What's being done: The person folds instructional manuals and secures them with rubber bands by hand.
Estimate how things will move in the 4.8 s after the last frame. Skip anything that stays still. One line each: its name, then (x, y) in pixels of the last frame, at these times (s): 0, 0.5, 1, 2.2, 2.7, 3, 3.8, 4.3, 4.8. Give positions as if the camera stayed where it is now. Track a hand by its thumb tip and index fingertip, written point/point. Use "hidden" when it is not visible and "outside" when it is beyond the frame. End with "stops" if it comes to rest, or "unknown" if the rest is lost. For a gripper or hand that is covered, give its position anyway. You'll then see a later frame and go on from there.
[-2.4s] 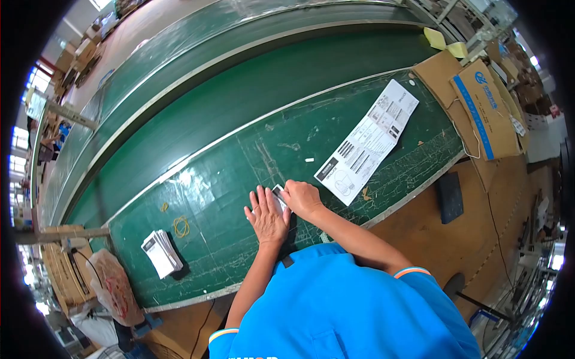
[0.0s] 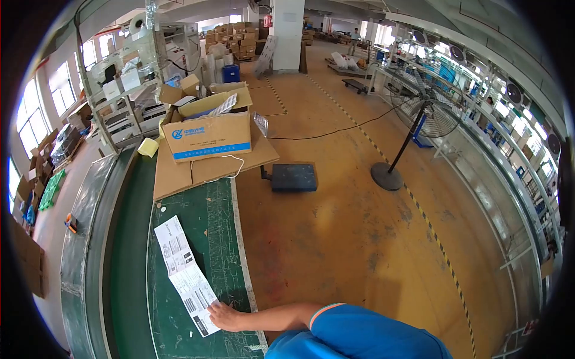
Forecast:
white fold-out instruction manual: (186, 274) (186, 274) (186, 274) (186, 274) (186, 278) (188, 276) (190, 283) (194, 293) (194, 294)

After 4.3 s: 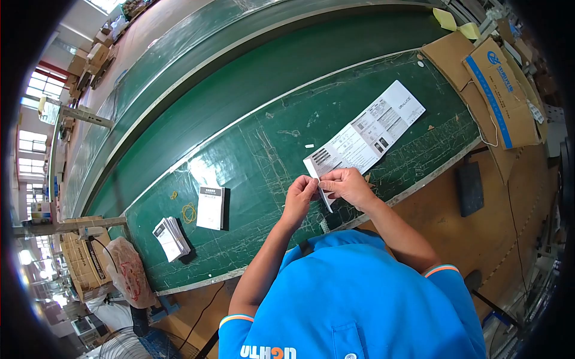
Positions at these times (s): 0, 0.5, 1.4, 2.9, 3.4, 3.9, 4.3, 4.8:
white fold-out instruction manual: (366, 137) (364, 138) (358, 142) (301, 174) (343, 149) (375, 176) (402, 225) (429, 244)
left hand: (315, 178)/(316, 186) (311, 179)/(313, 186) (305, 182)/(310, 192) (288, 219)/(251, 178) (290, 229)/(281, 216) (338, 196)/(332, 183) (412, 229)/(412, 227) (445, 254)/(444, 258)
right hand: (322, 181)/(319, 183) (320, 179)/(317, 182) (312, 191)/(311, 189) (276, 254)/(274, 248) (361, 83)/(347, 76) (502, 204)/(508, 212) (414, 279)/(419, 273) (431, 304)/(438, 301)

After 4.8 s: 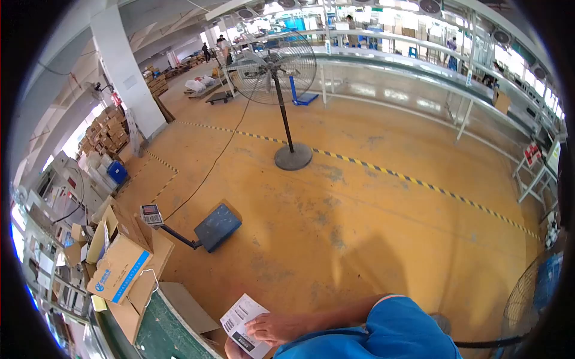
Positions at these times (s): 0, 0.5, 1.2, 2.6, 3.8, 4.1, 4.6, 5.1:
white fold-out instruction manual: (246, 325) (227, 325) (233, 329) (202, 332) (201, 333) (187, 326) (191, 334) (189, 315)
left hand: (235, 325)/(241, 317) (214, 332)/(227, 322) (218, 325)/(224, 324) (183, 332)/(193, 326) (188, 324)/(193, 321) (188, 329)/(182, 324) (175, 336)/(168, 335) (197, 338)/(192, 330)
right hand: (265, 341)/(257, 338) (244, 350)/(234, 344) (223, 314)/(217, 308) (194, 317)/(193, 313) (187, 314)/(185, 310) (188, 330)/(181, 331) (212, 345)/(207, 346) (191, 277)/(193, 276)

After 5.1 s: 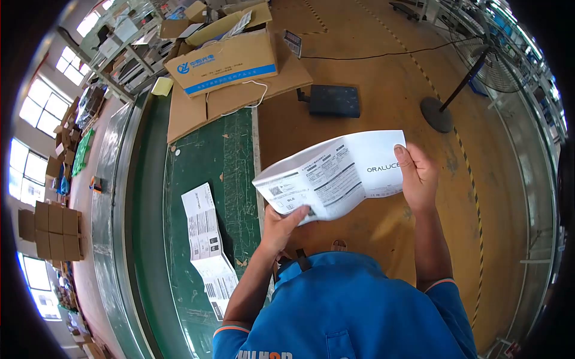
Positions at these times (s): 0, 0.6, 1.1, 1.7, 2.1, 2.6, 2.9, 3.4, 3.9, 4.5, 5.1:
white fold-out instruction manual: (331, 177) (321, 176) (336, 172) (326, 222) (319, 208) (320, 201) (325, 203) (311, 222) (244, 286) (206, 324) (179, 312)
left hand: (304, 206)/(297, 188) (283, 195)/(289, 193) (305, 203)/(250, 180) (306, 254)/(313, 170) (305, 205)/(312, 185) (304, 208)/(254, 166) (305, 210)/(274, 179) (295, 241)/(276, 219) (238, 299)/(229, 288) (208, 332)/(204, 326) (190, 311)/(188, 306)
right hand: (399, 147)/(393, 146) (380, 146)/(376, 152) (376, 162)/(373, 162) (360, 208)/(357, 224) (364, 181)/(347, 185) (365, 169)/(352, 168) (366, 166)/(352, 166) (337, 183)/(329, 188) (260, 256)/(260, 256) (200, 307)/(203, 303) (191, 317)/(175, 310)

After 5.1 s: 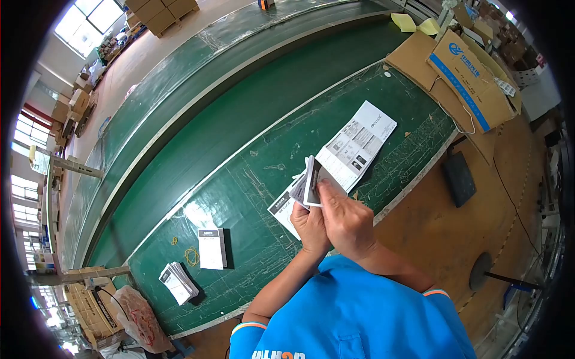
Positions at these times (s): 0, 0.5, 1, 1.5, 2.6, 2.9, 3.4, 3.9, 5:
white fold-out instruction manual: (310, 182) (300, 183) (286, 198) (284, 223) (286, 234) (288, 231) (292, 237) (335, 213) (348, 215)
left hand: (317, 193)/(317, 186) (299, 201)/(303, 184) (272, 202)/(278, 193) (270, 226)/(274, 216) (291, 240)/(282, 228) (275, 235)/(275, 223) (275, 238)/(277, 238) (310, 199)/(316, 196) (284, 194)/(287, 210)
right hand: (328, 204)/(328, 182) (297, 214)/(306, 182) (301, 223)/(305, 203) (295, 217)/(303, 210) (292, 217)/(296, 210) (289, 213)/(289, 190) (291, 206)/(285, 206) (370, 191)/(369, 179) (374, 205)/(376, 205)

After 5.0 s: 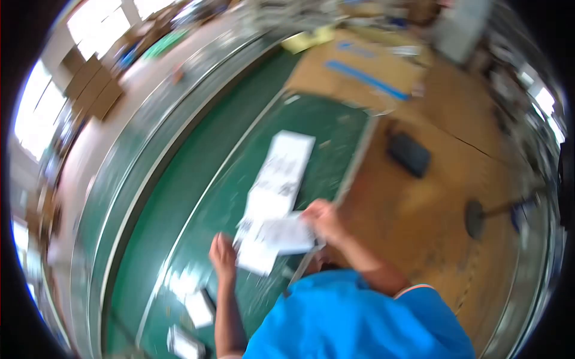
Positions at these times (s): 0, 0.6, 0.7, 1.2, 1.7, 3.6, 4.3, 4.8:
white fold-out instruction manual: (280, 234) (240, 265) (238, 270) (210, 301) (201, 304) hidden (201, 304) (201, 304)
left hand: (222, 237)/(231, 248) (225, 275)/(230, 273) (223, 280)/(229, 278) (205, 310)/(199, 306) (186, 294)/(178, 291) (204, 287)/(198, 283) (196, 290)/(182, 281) unknown
right hand: (299, 217)/(302, 216) (241, 250)/(248, 250) (237, 256)/(244, 255) (197, 297)/(198, 293) (190, 295)/(188, 294) outside (256, 265)/(250, 251) unknown

